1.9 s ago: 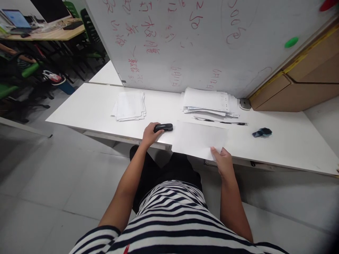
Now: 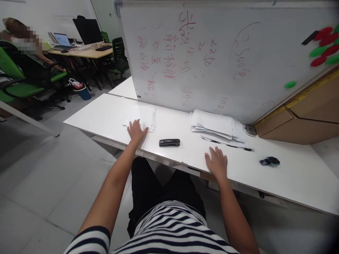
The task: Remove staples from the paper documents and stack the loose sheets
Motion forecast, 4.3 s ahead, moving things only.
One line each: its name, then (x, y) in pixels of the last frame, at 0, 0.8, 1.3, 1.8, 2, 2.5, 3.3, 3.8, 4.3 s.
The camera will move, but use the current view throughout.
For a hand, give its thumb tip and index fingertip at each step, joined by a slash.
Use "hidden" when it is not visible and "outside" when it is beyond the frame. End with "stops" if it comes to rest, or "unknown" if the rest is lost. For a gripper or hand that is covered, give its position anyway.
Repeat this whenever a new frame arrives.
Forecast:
printed sheets with QR code: (141, 116) (140, 116) (141, 116) (142, 116) (140, 115) (140, 115) (140, 116) (141, 116) (183, 154)
left hand: (148, 127)/(141, 121) (141, 127)/(134, 120) (143, 128)/(138, 124) (144, 128)/(138, 122) (142, 126)/(138, 122) (141, 124)/(138, 122) (140, 125)/(137, 122) (139, 126)/(139, 126) (168, 156)/(167, 156)
right hand: (207, 154)/(210, 148) (207, 154)/(210, 149) (207, 154)/(210, 149) (207, 154)/(210, 149) (207, 154)/(210, 149) (207, 154)/(210, 149) (207, 154)/(210, 149) (207, 154)/(210, 148) (198, 160)/(194, 156)

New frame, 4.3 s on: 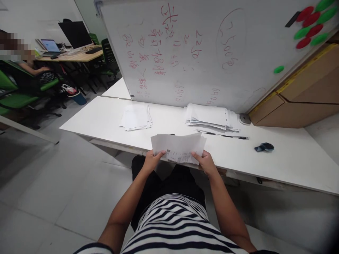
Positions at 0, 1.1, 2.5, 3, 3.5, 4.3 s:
printed sheets with QR code: (179, 147) (194, 150) (194, 155) (189, 155) stops
left hand: (164, 151)/(163, 151) (179, 152)/(182, 152) (171, 145)/(168, 139) (172, 145)/(170, 135) (186, 136)/(180, 128) (169, 124)/(173, 128)
right hand: (193, 152)/(190, 149) (198, 156)/(198, 154) (203, 159)/(205, 158) (199, 156)/(199, 156) (203, 157)/(203, 150) (205, 157)/(204, 151)

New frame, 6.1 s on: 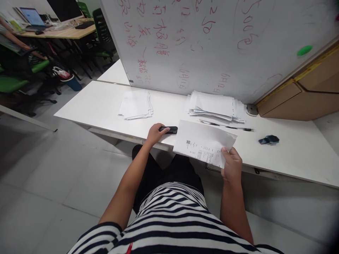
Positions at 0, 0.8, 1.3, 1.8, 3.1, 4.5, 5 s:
printed sheets with QR code: (204, 143) (209, 116) (212, 104) stops
left hand: (169, 128)/(165, 130) (168, 128)/(165, 129) (168, 128)/(165, 129) (166, 127)/(166, 127) (138, 113)/(139, 113) (138, 108)/(137, 107) (138, 108)/(138, 107)

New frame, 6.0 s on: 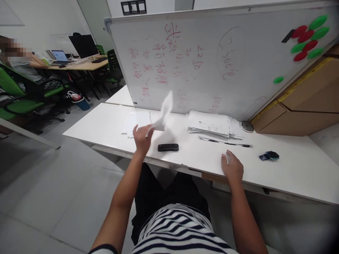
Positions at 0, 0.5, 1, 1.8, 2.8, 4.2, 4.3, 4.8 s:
white sheets with faint box outline: (162, 116) (198, 158) (200, 156) (201, 161) (196, 155) (193, 159) stops
left hand: (153, 130)/(153, 128) (180, 153)/(179, 157) (191, 173)/(186, 146) (184, 158)/(186, 155) (172, 151)/(169, 147) (184, 142)/(180, 138) (184, 140)/(180, 136) (168, 142)/(168, 145)
right hand: (223, 155)/(227, 151) (216, 164)/(214, 159) (206, 160)/(208, 159) (206, 168)/(207, 165) (208, 165)/(208, 164) (203, 167)/(203, 166) stops

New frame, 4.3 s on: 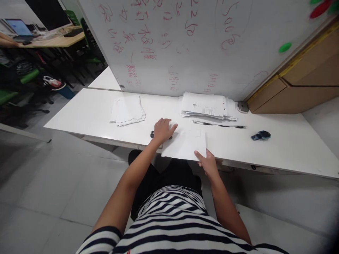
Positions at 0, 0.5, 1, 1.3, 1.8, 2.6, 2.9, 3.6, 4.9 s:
black stapler: (154, 134) (163, 135) (162, 134) (162, 134) (162, 134) (160, 135) stops
white sheets with faint box outline: (185, 143) (185, 143) (204, 142) (201, 142) (200, 136) (203, 104) stops
left hand: (177, 125)/(173, 121) (160, 129)/(161, 131) (159, 128)/(159, 131) (159, 127)/(159, 131) (158, 127)/(159, 131) (157, 126)/(155, 134) (157, 126)/(155, 135) (157, 126)/(155, 135) (129, 118)/(124, 115)
right hand: (196, 151)/(196, 150) (198, 150)/(198, 150) (218, 150)/(218, 149) (215, 151)/(214, 149) (212, 144)/(212, 143) (209, 116)/(208, 109) (205, 116)/(201, 115) (199, 120)/(197, 115) (198, 147)/(206, 137)

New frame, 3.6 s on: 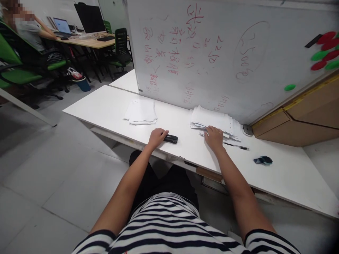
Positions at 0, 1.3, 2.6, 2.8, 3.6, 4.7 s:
white paper sheets: (141, 111) (141, 110) (142, 108) (142, 108) (176, 114) (192, 145)
left hand: (168, 130)/(164, 138) (142, 118)/(138, 115) (147, 118)/(144, 121) (144, 121)/(145, 121) (178, 124)/(175, 124) (175, 142)/(172, 132)
right hand: (206, 133)/(205, 128) (202, 157)/(212, 150) (202, 157)/(209, 151) (202, 157)/(208, 151) (199, 157)/(208, 149) (206, 153)/(204, 151)

